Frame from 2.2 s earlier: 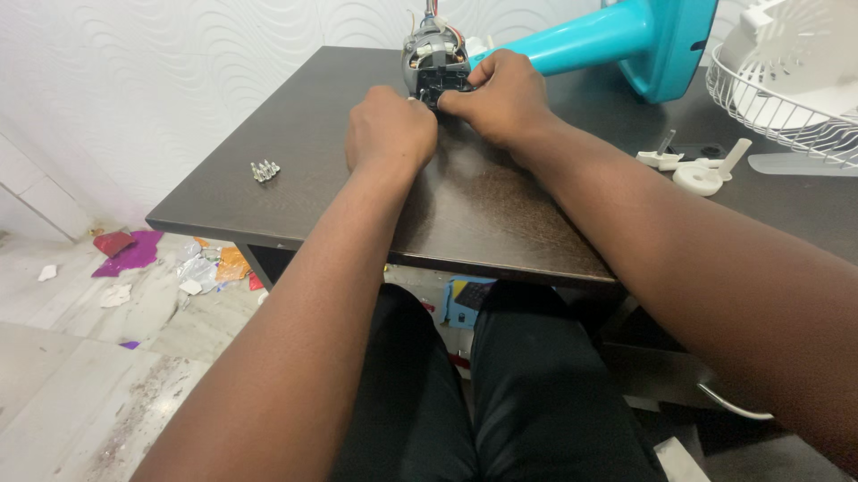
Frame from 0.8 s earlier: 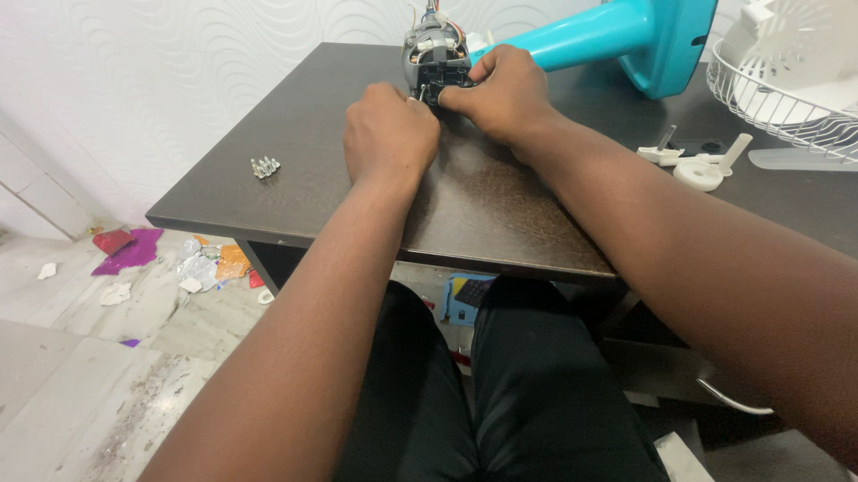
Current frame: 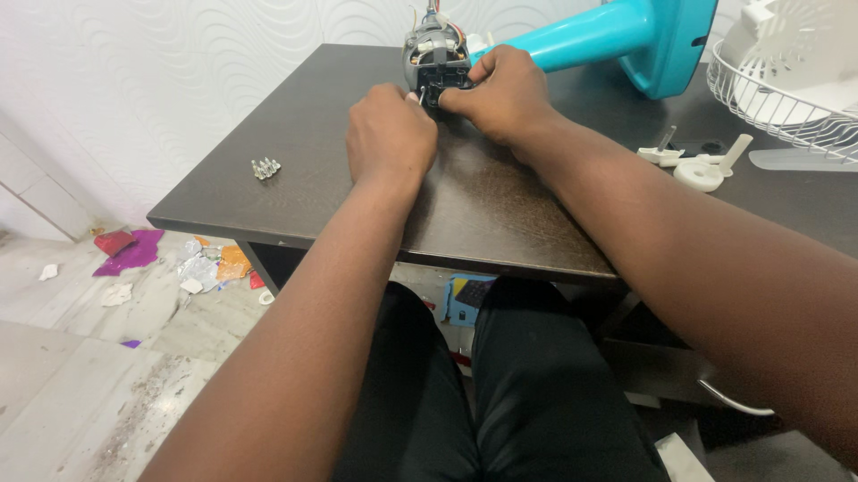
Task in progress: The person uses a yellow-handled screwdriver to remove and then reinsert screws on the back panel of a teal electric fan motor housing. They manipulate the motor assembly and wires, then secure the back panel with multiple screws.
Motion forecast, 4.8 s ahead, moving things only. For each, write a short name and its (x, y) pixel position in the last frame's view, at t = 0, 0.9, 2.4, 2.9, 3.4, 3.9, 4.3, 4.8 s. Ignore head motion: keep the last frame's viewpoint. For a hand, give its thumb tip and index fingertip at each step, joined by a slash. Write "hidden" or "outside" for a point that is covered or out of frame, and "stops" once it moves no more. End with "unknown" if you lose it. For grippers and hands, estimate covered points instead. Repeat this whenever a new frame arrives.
yellow-handled screwdriver: (421, 98) (422, 103) (418, 107) (421, 105) (385, 89) (391, 96) (388, 93) (384, 91)
black plastic back panel: (442, 82) (443, 83) (441, 83) (440, 83) (436, 88) (430, 85) (429, 80) (425, 78)
left hand: (414, 96)/(408, 109) (420, 114)/(407, 116) (426, 110)/(406, 112) (429, 109)/(409, 113) (383, 84)/(371, 73) (415, 99)/(404, 101) (412, 90)/(398, 91) (412, 86)/(404, 86)
right hand: (447, 101)/(477, 84) (447, 101)/(478, 79) (445, 103)/(475, 83) (447, 98)/(475, 80) (449, 102)/(472, 92) (445, 97)/(460, 90) (446, 87)/(453, 70) (439, 84)/(447, 60)

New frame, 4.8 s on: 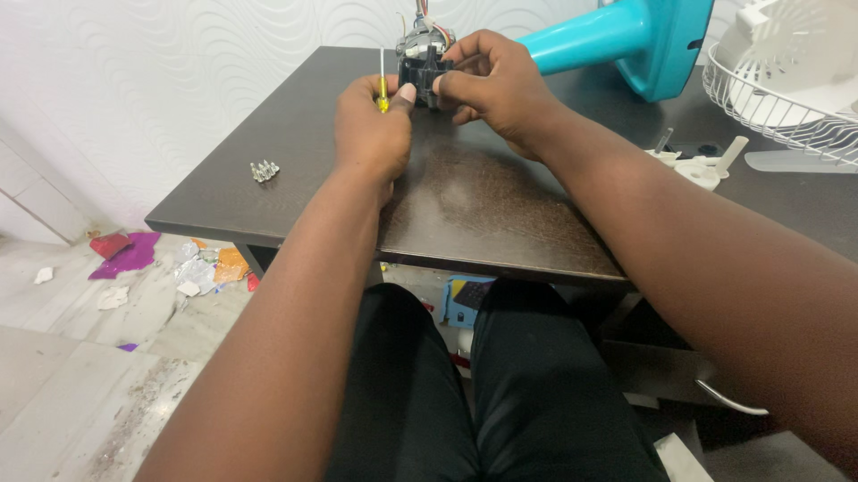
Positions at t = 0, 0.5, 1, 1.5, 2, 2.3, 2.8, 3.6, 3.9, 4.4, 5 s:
yellow-handled screwdriver: (383, 92) (382, 91) (374, 87) (384, 92) (233, 92) (223, 128) (226, 135) (225, 134) (195, 122) (267, 41) (374, 86)
black plastic back panel: (424, 80) (427, 79) (426, 78) (431, 77) (430, 82) (431, 85) (432, 85) (435, 84) (439, 80) (439, 96) (434, 110)
left hand: (412, 88)/(403, 88) (406, 91)/(397, 91) (402, 93)/(388, 86) (407, 94)/(400, 98) (266, 104)/(252, 102) (253, 145)/(242, 141) (250, 152)/(258, 158) (247, 158)/(251, 161) (229, 135)/(232, 138) (283, 37)/(307, 67) (414, 95)/(406, 96)
right hand: (438, 86)/(446, 62) (435, 97)/(447, 64) (432, 112)/(436, 45) (432, 108)/(441, 53) (430, 111)/(441, 58) (430, 112)/(441, 61) (432, 114)/(445, 63) (434, 111)/(449, 65) (435, 108)/(456, 64) (432, 128)/(459, 85) (443, 134)/(452, 91)

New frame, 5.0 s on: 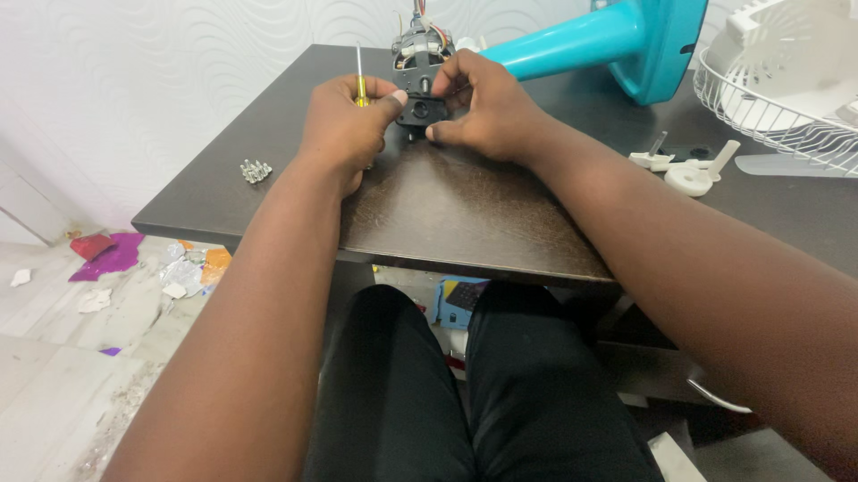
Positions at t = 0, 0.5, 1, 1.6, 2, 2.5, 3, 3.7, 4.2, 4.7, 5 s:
yellow-handled screwdriver: (362, 88) (376, 91) (412, 89) (493, 83) (495, 85) (525, 90) (526, 79) (522, 82) (522, 80) (522, 56) (504, 55)
black plastic back panel: (422, 112) (436, 113) (468, 113) (541, 112) (553, 104) (556, 94) (561, 103) (557, 119) (598, 122) (641, 125) (641, 125)
left hand: (402, 98)/(395, 98) (413, 111)/(403, 114) (444, 116)/(428, 120) (517, 111)/(507, 114) (523, 103)/(503, 114) (538, 123)/(516, 116) (539, 118)/(528, 89) (536, 118)/(530, 104) (531, 113)/(526, 102) (531, 57)/(530, 98) (514, 48)/(527, 94)
right hand: (431, 137)/(440, 94) (435, 144)/(439, 114) (502, 180)/(507, 113) (532, 147)/(537, 112) (544, 146)/(562, 109) (542, 145)/(561, 149) (555, 140)/(577, 107) (549, 144)/(556, 92) (558, 133)/(619, 105) (529, 135)/(554, 106) (516, 136)/(517, 126)

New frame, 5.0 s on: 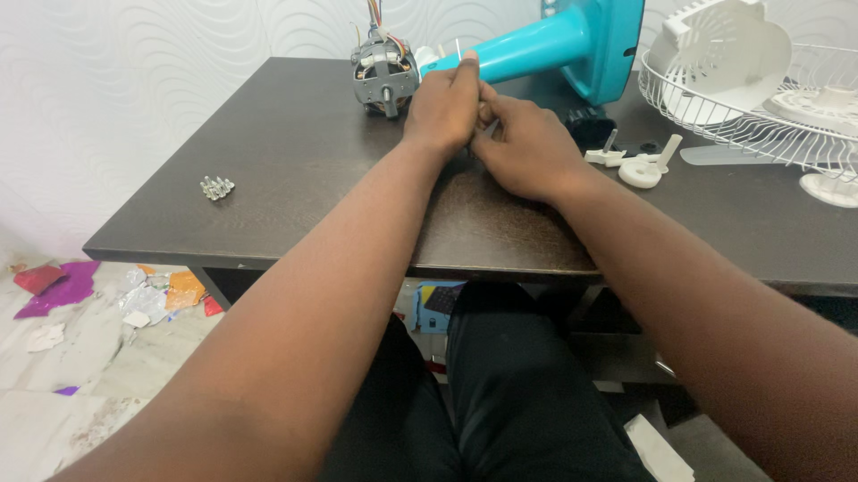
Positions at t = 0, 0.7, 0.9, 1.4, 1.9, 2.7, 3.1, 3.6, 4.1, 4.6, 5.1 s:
yellow-handled screwdriver: (461, 62) (466, 86) (453, 87) (446, 79) (440, 76) (446, 76) (447, 74) (498, 30) (513, 34) stops
grey metal fan motor: (385, 76) (385, 76) (385, 76) (382, 75) (384, 72) (370, 72) (364, 68) (379, 63) (390, 78) stops
left hand: (469, 55)/(486, 98) (452, 57)/(455, 94) (442, 51)/(436, 73) (335, 49)/(343, 80) (412, 58)/(346, 59) (383, 62)/(331, 55) (387, 66)/(339, 66) (385, 67)/(372, 45) (390, 83)/(388, 53) (387, 74)/(375, 53) (386, 80)/(374, 43)
right hand: (476, 139)/(478, 129) (452, 84)/(464, 122) (443, 92)/(462, 124) (437, 95)/(451, 113) (437, 98)/(449, 107) (443, 98)/(454, 105) (443, 95)/(456, 105) (488, 42)/(479, 56) (471, 50)/(494, 49) (473, 65)/(496, 56) (472, 70)/(495, 61)

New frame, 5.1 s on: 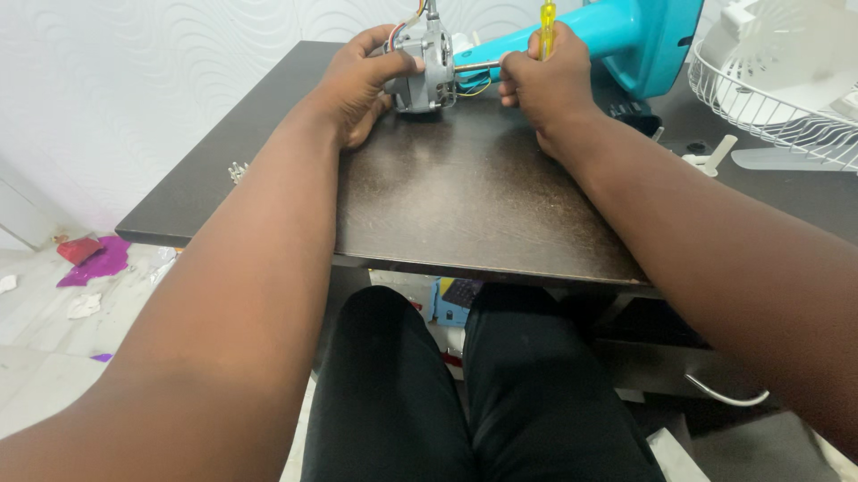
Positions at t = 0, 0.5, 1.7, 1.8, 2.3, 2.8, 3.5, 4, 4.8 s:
yellow-handled screwdriver: (547, 27) (502, 38) (485, 48) (485, 48) (485, 43) (483, 40) (481, 38) (477, 28) (448, 61)
thin yellow wire: (473, 92) (473, 92) hidden hidden (440, 82) (435, 77) (431, 75) (448, 117) (484, 114)
left hand: (417, 69)/(405, 30) (385, 42)/(372, 29) (411, 87)/(408, 38) (408, 82)/(407, 37) (406, 89)/(401, 39) (397, 92)/(376, 24) (363, 82)/(373, 48) (360, 77)/(365, 48) (383, 51)/(371, 38)
right hand: (507, 60)/(532, 51) (465, 74)/(495, 69) (447, 99)/(470, 64) (447, 104)/(463, 63) (449, 93)/(476, 70) (450, 91)/(479, 70) (448, 92)/(475, 71) (462, 37)/(456, 57) (460, 60)/(461, 61)

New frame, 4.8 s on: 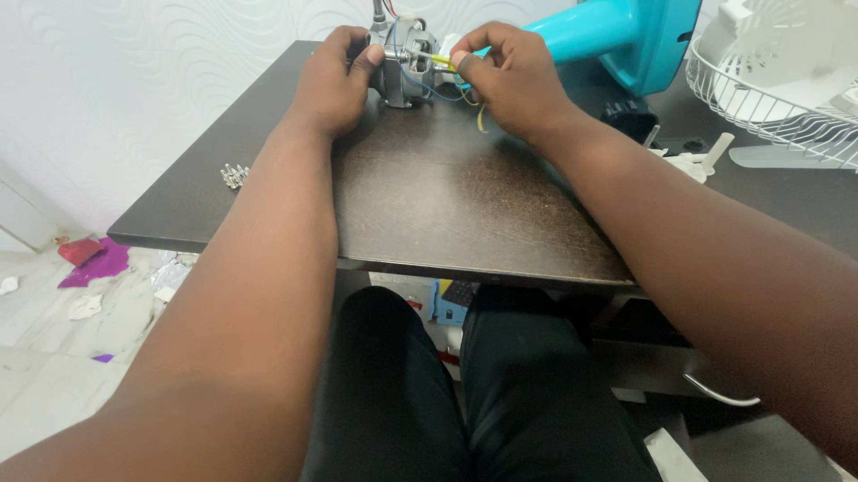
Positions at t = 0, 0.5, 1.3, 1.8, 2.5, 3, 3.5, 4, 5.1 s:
yellow-handled screwdriver: (442, 60) (447, 69) (443, 72) (437, 61) (438, 70) (478, 35) (480, 39) (538, 7) (553, 25)
grey metal fan motor: (402, 64) (400, 64) (403, 65) (412, 68) (410, 69) (406, 57) (381, 47) (355, 41) (352, 41)
thin yellow wire: (479, 114) (477, 119) (472, 110) (473, 106) (479, 93) (482, 84) (482, 80) (502, 63) (498, 62)
left hand: (376, 51)/(365, 38) (370, 39)/(366, 42) (372, 43)/(371, 23) (379, 34)/(382, 18) (397, 21)/(380, 20) (436, 102)/(380, 18) (417, 90)/(349, 16) (397, 80)/(323, 14) (396, 57)/(311, 19)
right hand: (454, 59)/(455, 60) (459, 62)/(454, 70) (450, 59)/(452, 92) (447, 52)/(476, 88) (435, 66)/(459, 76) (486, 28)/(502, 63) (487, 33)/(507, 71) (547, 3)/(526, 47) (526, 25)/(525, 48)

